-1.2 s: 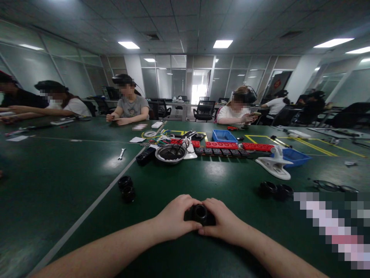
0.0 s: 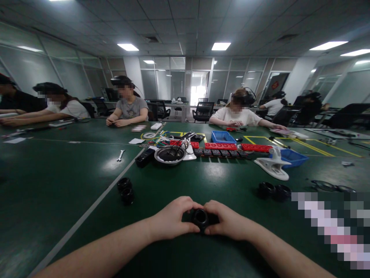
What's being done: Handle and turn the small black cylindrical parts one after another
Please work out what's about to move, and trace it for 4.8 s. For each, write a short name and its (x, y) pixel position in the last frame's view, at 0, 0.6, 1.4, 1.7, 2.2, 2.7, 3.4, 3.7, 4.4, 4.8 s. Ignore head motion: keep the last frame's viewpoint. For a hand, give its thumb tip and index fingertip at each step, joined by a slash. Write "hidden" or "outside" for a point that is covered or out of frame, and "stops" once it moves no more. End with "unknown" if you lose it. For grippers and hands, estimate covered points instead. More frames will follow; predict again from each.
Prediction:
right hand: (207, 235)/(202, 222) (200, 240)/(198, 216) (206, 235)/(201, 220) (197, 232)/(205, 219) (203, 235)/(201, 219) (202, 239)/(198, 218) (197, 238)/(198, 214) (204, 240)/(203, 221) (206, 239)/(203, 223) (195, 237)/(203, 217)

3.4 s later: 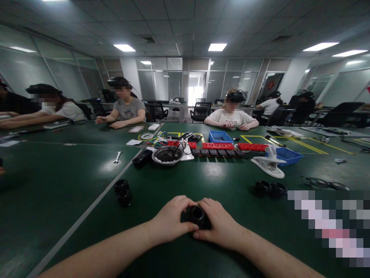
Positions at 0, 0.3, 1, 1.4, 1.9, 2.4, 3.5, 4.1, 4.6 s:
right hand: (195, 238)/(196, 214) (201, 239)/(200, 221) (203, 238)/(201, 222) (192, 237)/(201, 217) (201, 235)/(201, 221) (202, 233)/(196, 218) (198, 235)/(202, 217) (200, 235)/(201, 218) (199, 234)/(195, 211)

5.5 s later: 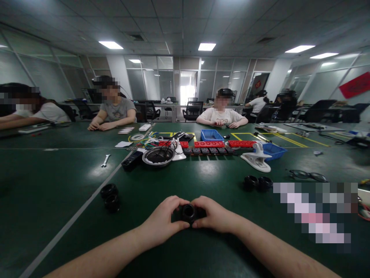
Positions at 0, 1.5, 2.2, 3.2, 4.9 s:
black cylindrical threaded part: (188, 212) (188, 214) (188, 214) (179, 208) (270, 193)
black threaded ring: hidden hidden hidden (200, 194) (195, 201)
left hand: (187, 225)/(191, 208) (187, 226)/(188, 210) (189, 229)/(187, 212) (184, 222)/(178, 205) (189, 246)/(192, 234)
right hand: (194, 229)/(191, 215) (187, 232)/(194, 216) (187, 239)/(193, 216) (199, 202)/(198, 186) (264, 195)/(276, 193)

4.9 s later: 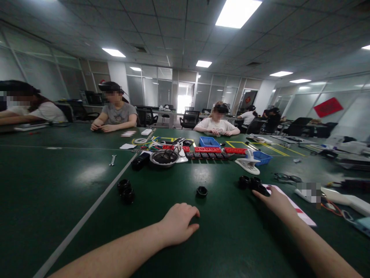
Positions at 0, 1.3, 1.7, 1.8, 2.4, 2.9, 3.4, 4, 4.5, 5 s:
black threaded ring: (202, 192) (275, 181) (277, 186) (274, 186) (265, 193) stops
black cylindrical part with ring: (124, 186) (124, 186) (124, 186) (124, 186) (124, 186) (124, 186) (142, 179) (196, 213) (197, 212) (196, 205)
left hand: (199, 227)/(201, 218) (198, 223)/(199, 217) (198, 222)/(200, 217) (198, 222)/(200, 217) (199, 225)/(199, 216) (137, 168)/(122, 169) (150, 175)/(143, 177) (204, 226)/(203, 201) (201, 223)/(197, 204) (198, 217)/(196, 201)
right hand: (255, 191)/(264, 190) (270, 182)/(275, 174) (269, 184)/(275, 182) (268, 184)/(274, 181) (240, 199)/(242, 202) (223, 210)/(220, 209) (224, 207)/(220, 205) (216, 212)/(211, 195) (200, 226)/(197, 211) (196, 224)/(193, 204)

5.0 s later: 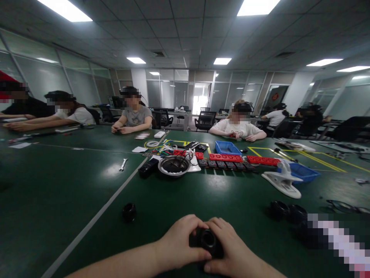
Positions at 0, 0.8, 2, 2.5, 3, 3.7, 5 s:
black cylindrical part with ring: (208, 240) (207, 239) (207, 244) stops
left hand: (209, 263)/(207, 235) (212, 257)/(206, 234) (213, 269)/(206, 236) (213, 275)/(208, 239) (209, 270)/(209, 237) (210, 271)/(208, 236) (213, 272)/(210, 237)
right hand: (206, 273)/(203, 237) (205, 255)/(206, 241) (204, 263)/(209, 244) (207, 270)/(212, 250) (213, 270)/(208, 250) (211, 266)/(210, 250) (209, 264)/(211, 246)

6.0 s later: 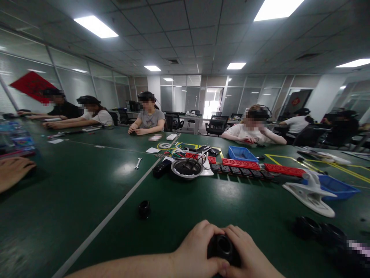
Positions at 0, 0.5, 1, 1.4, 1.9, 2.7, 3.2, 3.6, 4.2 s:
left hand: (225, 270)/(225, 238) (224, 271)/(225, 239) (229, 274)/(221, 239) (230, 275)/(225, 241) (227, 272)/(226, 240) outside/(226, 245) (227, 275)/(225, 241) (228, 274)/(222, 241) outside/(225, 246)
right hand: (223, 270)/(221, 247) (218, 266)/(221, 248) (218, 264)/(223, 249) (228, 269)/(223, 251) (223, 275)/(219, 245) (229, 273)/(227, 260) (224, 268)/(221, 254) unknown

